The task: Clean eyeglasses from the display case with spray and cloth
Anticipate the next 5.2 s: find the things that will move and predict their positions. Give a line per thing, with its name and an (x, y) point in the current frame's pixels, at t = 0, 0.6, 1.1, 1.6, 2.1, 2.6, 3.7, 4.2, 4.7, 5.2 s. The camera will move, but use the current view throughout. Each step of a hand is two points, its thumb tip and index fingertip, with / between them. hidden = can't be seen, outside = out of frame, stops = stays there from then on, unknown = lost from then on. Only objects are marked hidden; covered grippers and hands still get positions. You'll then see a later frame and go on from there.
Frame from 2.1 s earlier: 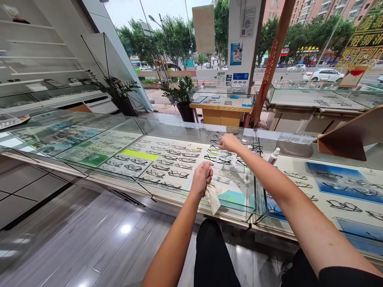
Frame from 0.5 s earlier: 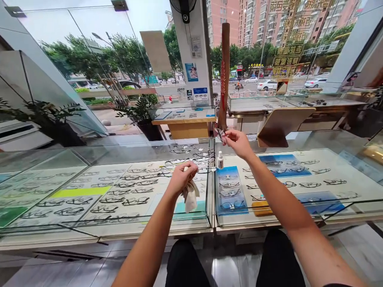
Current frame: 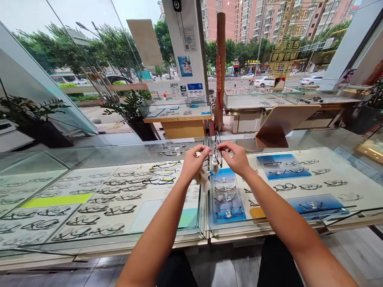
black half-rim eyeglasses: (218, 151) (215, 152) (223, 155) (228, 149) (229, 146) (246, 138) (240, 137) (231, 140) (223, 146) (216, 156)
beige cleaning cloth: (203, 177) (203, 183) (199, 181) (198, 179) (210, 167) (208, 180) (203, 180) (205, 172) (203, 181) (197, 177)
small white spray bottle: (215, 164) (215, 164) (215, 164) (215, 164) (215, 164) (215, 164) (204, 149) (200, 150) (194, 154) (198, 159)
left hand: (210, 148)/(211, 153) (215, 154)/(212, 158) (200, 151)/(197, 156) (196, 144)/(197, 151) (222, 162)/(224, 159) (216, 155)/(204, 140) (202, 144)/(206, 145) (193, 140)/(199, 146) (183, 136)/(198, 154) (196, 146)/(201, 164)
right hand: (222, 151)/(216, 149) (216, 151)/(217, 152) (225, 153)/(228, 156) (229, 145)/(231, 148) (232, 146)/(231, 149) (248, 137)/(246, 140) (241, 136)/(241, 138) (230, 141)/(231, 142) (223, 147)/(225, 149) (214, 155)/(215, 158)

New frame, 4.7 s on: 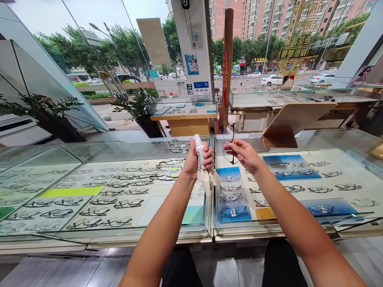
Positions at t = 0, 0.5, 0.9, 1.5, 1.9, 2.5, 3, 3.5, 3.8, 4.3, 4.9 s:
black half-rim eyeglasses: (230, 144) (223, 154) (221, 157) (226, 149) (240, 138) (246, 136) (245, 136) (245, 137) (244, 136) (245, 137) (231, 146)
beige cleaning cloth: (209, 179) (203, 174) (205, 176) (205, 183) (211, 179) (220, 186) (221, 187) (221, 187) (221, 186) (213, 165) (220, 165)
small white spray bottle: (200, 151) (204, 157) (207, 158) (215, 160) (214, 153) (226, 158) (229, 162) stops
left hand: (190, 132)/(205, 152) (203, 143)/(207, 162) (208, 143)/(209, 163) (222, 154)/(213, 169) (221, 156)/(218, 157) (232, 162)/(227, 163) (234, 167)/(229, 164) (234, 168)/(228, 163) (235, 166)/(227, 160) (213, 145)/(209, 141) (219, 146)/(214, 151)
right hand: (230, 145)/(232, 147) (221, 153)/(221, 156) (219, 157)/(220, 160) (227, 147)/(227, 150) (241, 137)/(239, 139) (245, 133)/(245, 135) (245, 134)/(243, 135) (244, 134)/(243, 136) (244, 134)/(243, 136) (246, 134)/(246, 137) (231, 148)/(231, 149)

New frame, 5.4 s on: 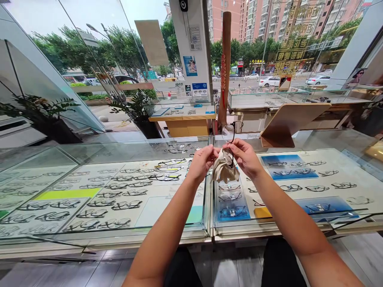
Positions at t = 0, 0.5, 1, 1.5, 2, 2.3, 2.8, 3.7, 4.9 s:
black half-rim eyeglasses: (230, 144) (230, 144) (231, 143) (231, 144) (229, 144) (227, 146) (233, 144) (192, 131) (225, 144)
beige cleaning cloth: (224, 167) (228, 169) (227, 169) (227, 169) (224, 169) (224, 168) (226, 170) (206, 152) (223, 165)
small white spray bottle: hidden hidden hidden hidden hidden hidden hidden (228, 163) (247, 149)
left hand: (216, 146)/(215, 156) (231, 162)/(231, 162) (229, 158)/(235, 157) (234, 164)/(233, 160) (227, 157)/(227, 151) (226, 154)/(226, 152) (227, 158)/(232, 155) (193, 137)/(197, 139) (221, 149)/(219, 156)
right hand: (230, 145)/(230, 147) (231, 146)/(229, 146) (232, 145)/(230, 146) (232, 147)/(229, 147) (227, 150)/(228, 152) (226, 152)/(226, 154) (231, 148)/(230, 149) (225, 167)/(228, 158) (223, 149)/(222, 150)

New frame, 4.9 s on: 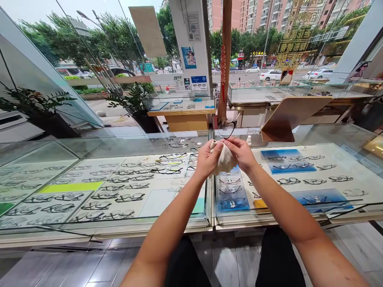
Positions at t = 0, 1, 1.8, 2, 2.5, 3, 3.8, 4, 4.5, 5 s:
black half-rim eyeglasses: (226, 137) (224, 143) (222, 151) (220, 151) (222, 153) (224, 144) (233, 118) (236, 118) (220, 90) (221, 88)
beige cleaning cloth: (224, 158) (212, 156) (214, 156) (215, 162) (214, 156) (209, 152) (200, 117) (202, 119) (179, 106) (183, 106)
left hand: (222, 142)/(220, 149) (203, 135)/(206, 146) (221, 149)/(217, 144) (218, 143)/(212, 150) (220, 148)/(214, 147) (196, 131)/(201, 140) (228, 126)/(219, 91) (230, 128)/(220, 89) (214, 107)/(185, 80) (212, 104)/(191, 80)
right hand: (225, 142)/(223, 143) (224, 147)/(224, 151) (220, 154)/(221, 158) (216, 160)/(219, 163) (220, 154)/(221, 158) (224, 148)/(224, 154) (235, 116)/(237, 126) (237, 117)/(239, 127) (235, 110)/(250, 75) (237, 102)/(251, 79)

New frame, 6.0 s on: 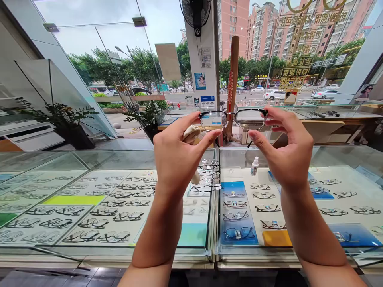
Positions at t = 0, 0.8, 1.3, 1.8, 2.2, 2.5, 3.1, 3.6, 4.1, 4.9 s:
left hand: (218, 134)/(205, 112) (220, 135)/(203, 113) (219, 129)/(201, 114) (221, 132)/(202, 114) (219, 131)/(199, 114) (221, 130)/(199, 114) (225, 132)/(200, 113) (224, 131)/(204, 112) (226, 130)/(201, 107) (228, 135)/(206, 111)
right hand: (251, 132)/(262, 108) (249, 134)/(260, 109) (252, 182)/(239, 184) unknown

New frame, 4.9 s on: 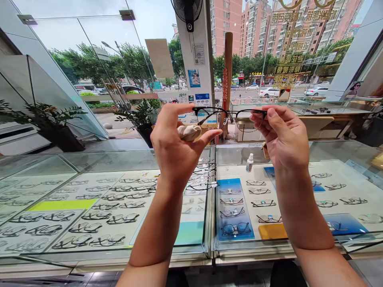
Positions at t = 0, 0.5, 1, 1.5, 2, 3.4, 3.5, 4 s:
black half-rim eyeglasses: (231, 116) (232, 118) (232, 117) (231, 115) (241, 121) (173, 161) stops
beige cleaning cloth: (190, 133) (189, 135) (194, 144) (200, 147) (207, 181) (148, 214) (151, 213) (154, 215)
left hand: (220, 131)/(197, 108) (227, 134)/(196, 117) (224, 131)/(195, 115) (218, 124)/(196, 113) (218, 120)/(224, 128) (138, 197)/(134, 210) stops
right hand: (267, 109)/(257, 108) (269, 108)/(261, 111) (270, 109)/(262, 111) (277, 110)/(262, 108) (238, 134)/(238, 131) (178, 163)/(180, 164) stops

